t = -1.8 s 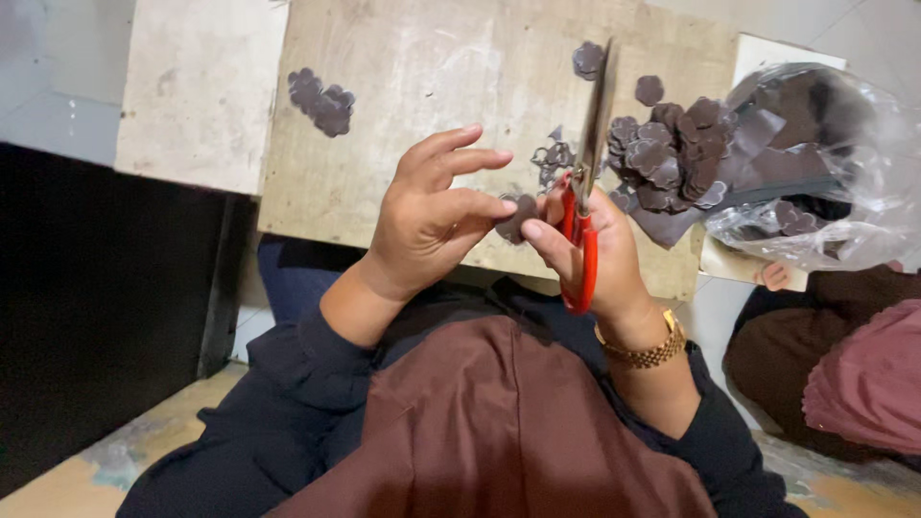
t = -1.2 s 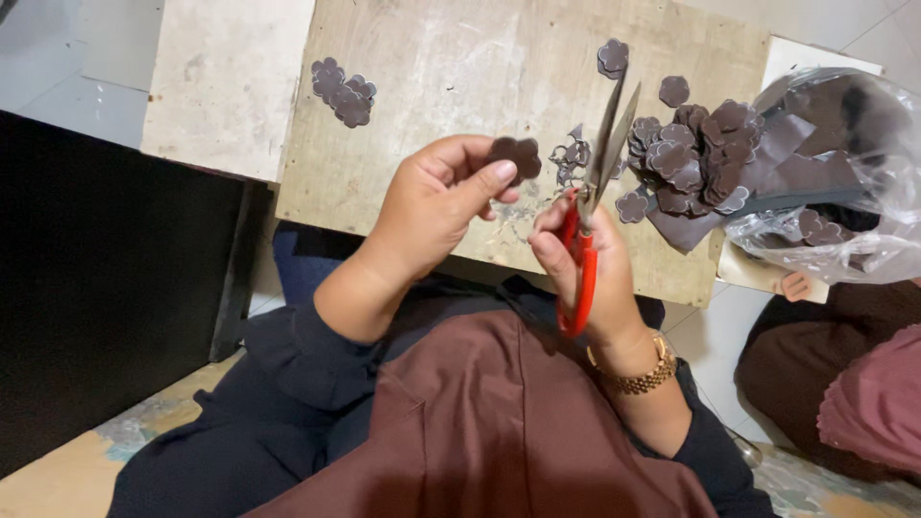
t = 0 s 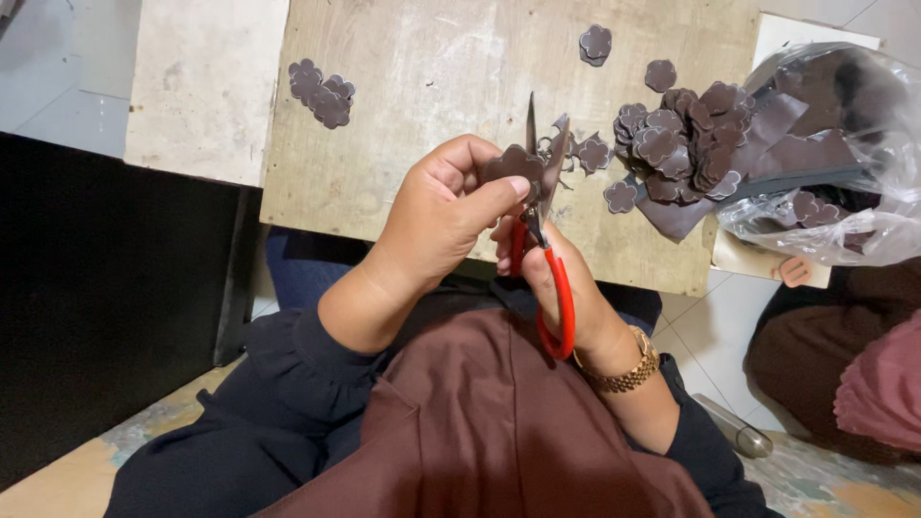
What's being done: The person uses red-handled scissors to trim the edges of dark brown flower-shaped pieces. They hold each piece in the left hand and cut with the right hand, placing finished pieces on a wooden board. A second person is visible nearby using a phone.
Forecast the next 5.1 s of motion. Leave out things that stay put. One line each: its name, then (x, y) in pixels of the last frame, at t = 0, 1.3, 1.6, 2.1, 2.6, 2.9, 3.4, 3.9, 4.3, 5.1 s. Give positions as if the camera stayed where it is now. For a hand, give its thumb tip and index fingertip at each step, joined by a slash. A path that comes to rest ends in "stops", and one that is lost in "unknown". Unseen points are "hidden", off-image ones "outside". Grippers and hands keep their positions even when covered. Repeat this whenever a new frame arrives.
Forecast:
red-handled scissors: (535, 224) (535, 226) (537, 223) (535, 227) (532, 231) (530, 234) (525, 238) stops
dark brown flower-shaped piece: (514, 174) (519, 181) (520, 180) (511, 177) (499, 179) (494, 182) (488, 180) stops
left hand: (518, 183)/(515, 181) (511, 183)/(514, 190) (513, 181)/(515, 186) (509, 177)/(510, 180) (500, 178)/(500, 186) (496, 179)/(494, 190) (491, 177)/(491, 186) (497, 178)/(491, 190) (496, 177)/(493, 189) (489, 177)/(494, 182)
right hand: (536, 257)/(497, 230) (539, 256)/(493, 235) (542, 250)/(497, 234) (540, 254)/(505, 250) (537, 256)/(516, 270) (531, 259)/(517, 273) (529, 261)/(513, 280) (527, 257)/(508, 274) (528, 259)/(512, 276) (524, 261)/(514, 282)

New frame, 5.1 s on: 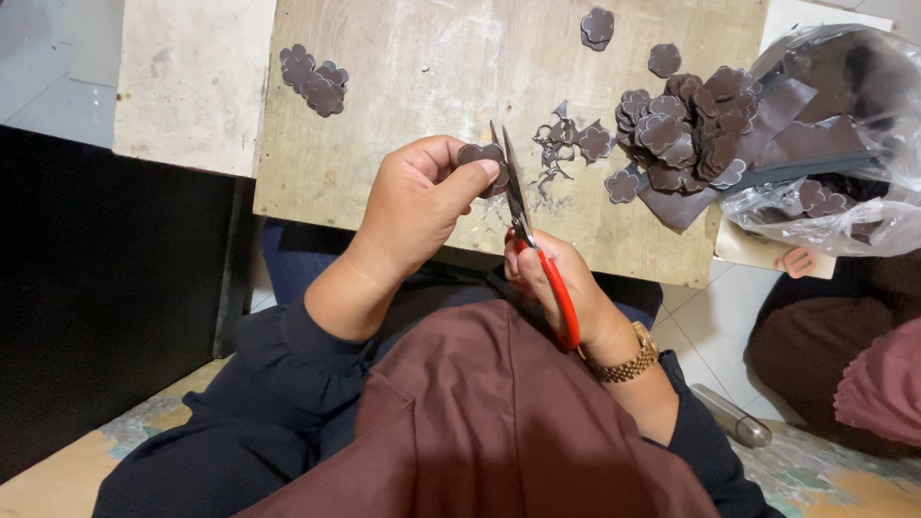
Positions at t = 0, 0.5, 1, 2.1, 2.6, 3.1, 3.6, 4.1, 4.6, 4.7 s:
dark brown flower-shaped piece: (484, 170) (490, 161) (493, 174) (487, 176) (486, 183) (482, 183) (485, 191) (486, 186) stops
left hand: (488, 167)/(493, 172) (493, 170)/(502, 171) (499, 182)/(510, 182) (496, 184)/(504, 191) (494, 191)/(491, 208) (491, 192)/(487, 209) (492, 200)/(492, 215) (493, 193)/(492, 194) stops
right hand: (524, 252)/(513, 274) (527, 245)/(514, 269) (528, 254)/(502, 269) (527, 258)/(508, 273) (526, 263)/(505, 276) (523, 264)/(499, 268) (529, 267)/(493, 265) stops

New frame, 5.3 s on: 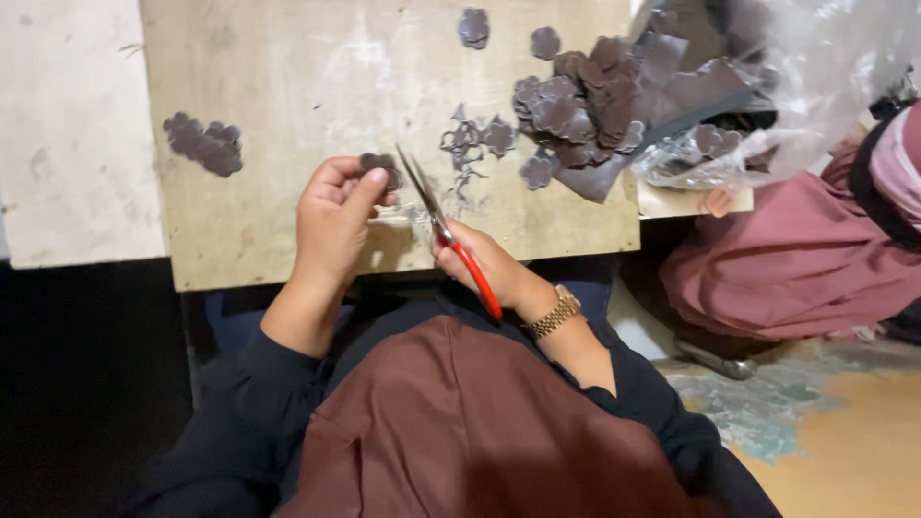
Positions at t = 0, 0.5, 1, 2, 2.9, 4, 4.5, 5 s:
red-handled scissors: (443, 233) (470, 187) (460, 202) (429, 235) (482, 199) (520, 166) stops
dark brown flower-shaped piece: (380, 171) (389, 147) (378, 150) (362, 188) (398, 162) (413, 136) stops
left hand: (381, 172)/(379, 166) (396, 125)/(389, 120) (387, 130)/(375, 124) (369, 179)/(356, 170) (409, 150)/(396, 145) (425, 114)/(419, 100) (429, 126)/(418, 103) (435, 119)/(416, 105)
right hand: (430, 251)/(431, 249) (447, 187)/(449, 220) (426, 214)/(433, 225) (413, 255)/(428, 262) (443, 201)/(453, 221) (475, 154)/(478, 176) stops

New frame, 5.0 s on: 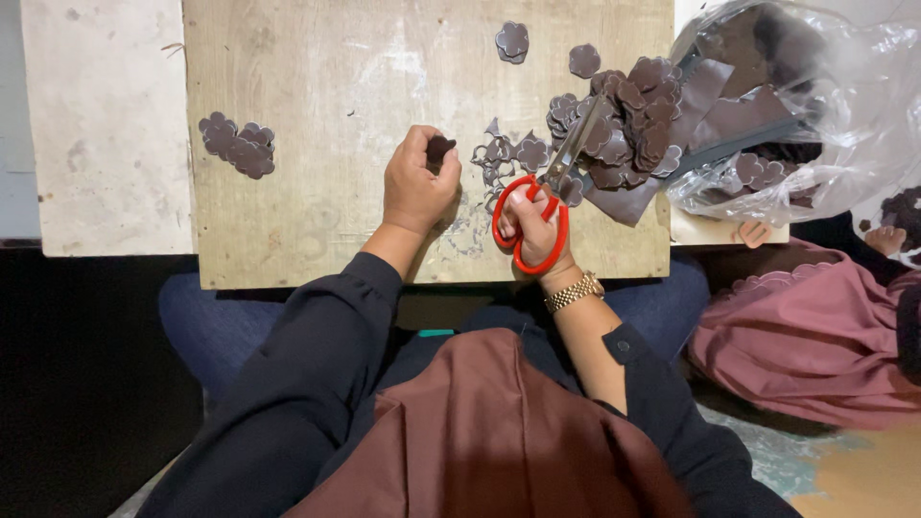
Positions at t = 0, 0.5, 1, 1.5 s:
red-handled scissors: (553, 183) (514, 204) (445, 220) (443, 227)
dark brown flower-shaped piece: (439, 151) (408, 161) (362, 164) (340, 178)
left hand: (465, 130)/(447, 115) (439, 140)/(416, 128) (389, 142)/(370, 146) (364, 165)/(345, 167)
right hand: (506, 167)/(505, 188) (469, 186)/(468, 202) (424, 213)/(432, 225) (424, 221)/(429, 245)

